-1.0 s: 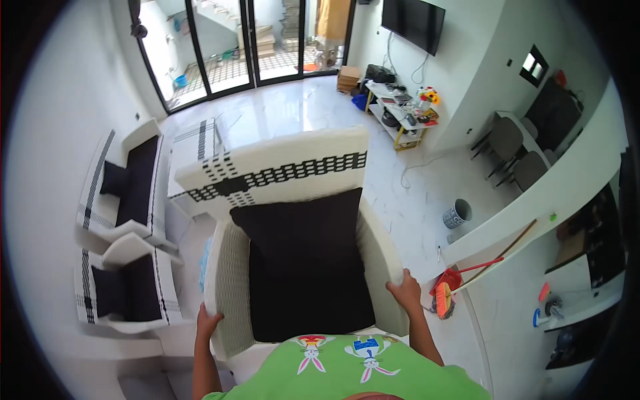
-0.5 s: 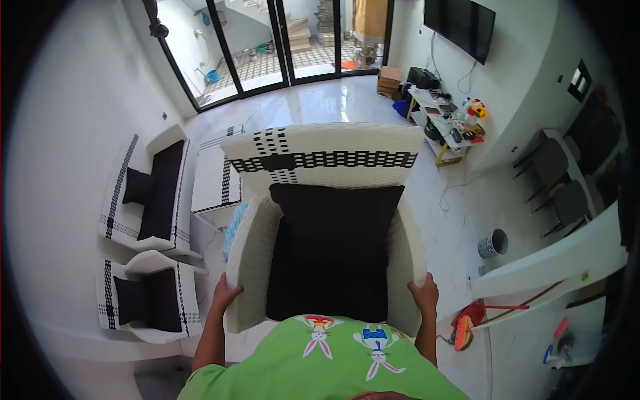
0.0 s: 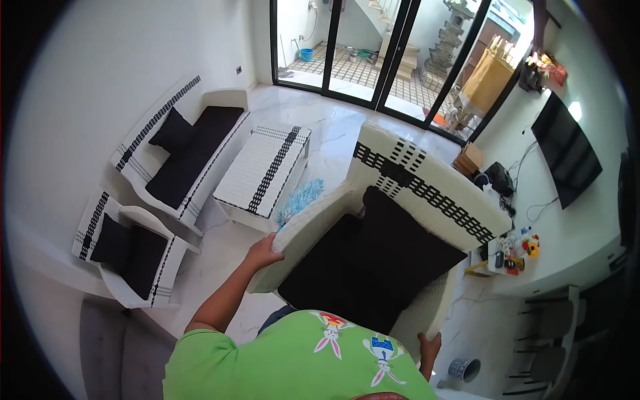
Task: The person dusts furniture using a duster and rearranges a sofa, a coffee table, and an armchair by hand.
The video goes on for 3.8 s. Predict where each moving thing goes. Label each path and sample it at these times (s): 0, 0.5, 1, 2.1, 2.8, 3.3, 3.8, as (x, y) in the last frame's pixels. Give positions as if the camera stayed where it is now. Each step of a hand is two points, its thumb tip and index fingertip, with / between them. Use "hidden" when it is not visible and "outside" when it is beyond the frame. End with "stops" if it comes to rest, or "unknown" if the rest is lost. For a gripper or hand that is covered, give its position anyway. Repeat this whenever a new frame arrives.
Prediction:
white wicker armchair with black cushions: (378, 245) (403, 145) (399, 94) (358, 52) (303, 41) (294, 49) (284, 55)
blue feather duster: (298, 203) (344, 113) (348, 76) (321, 48) (277, 49) (272, 59) (262, 67)
left hand: (283, 253)/(277, 230) (336, 146)/(329, 134) (350, 99)/(342, 93) (337, 62)/(326, 60) (297, 57)/(287, 58) (291, 61)/(281, 64) (282, 66)/(274, 70)
right hand: (424, 331)/(436, 327) (454, 221)/(463, 222) (446, 142)/(452, 142) (397, 69)/(399, 67) (340, 44)/(342, 42) (324, 46)/(324, 45) (312, 47)/(312, 46)

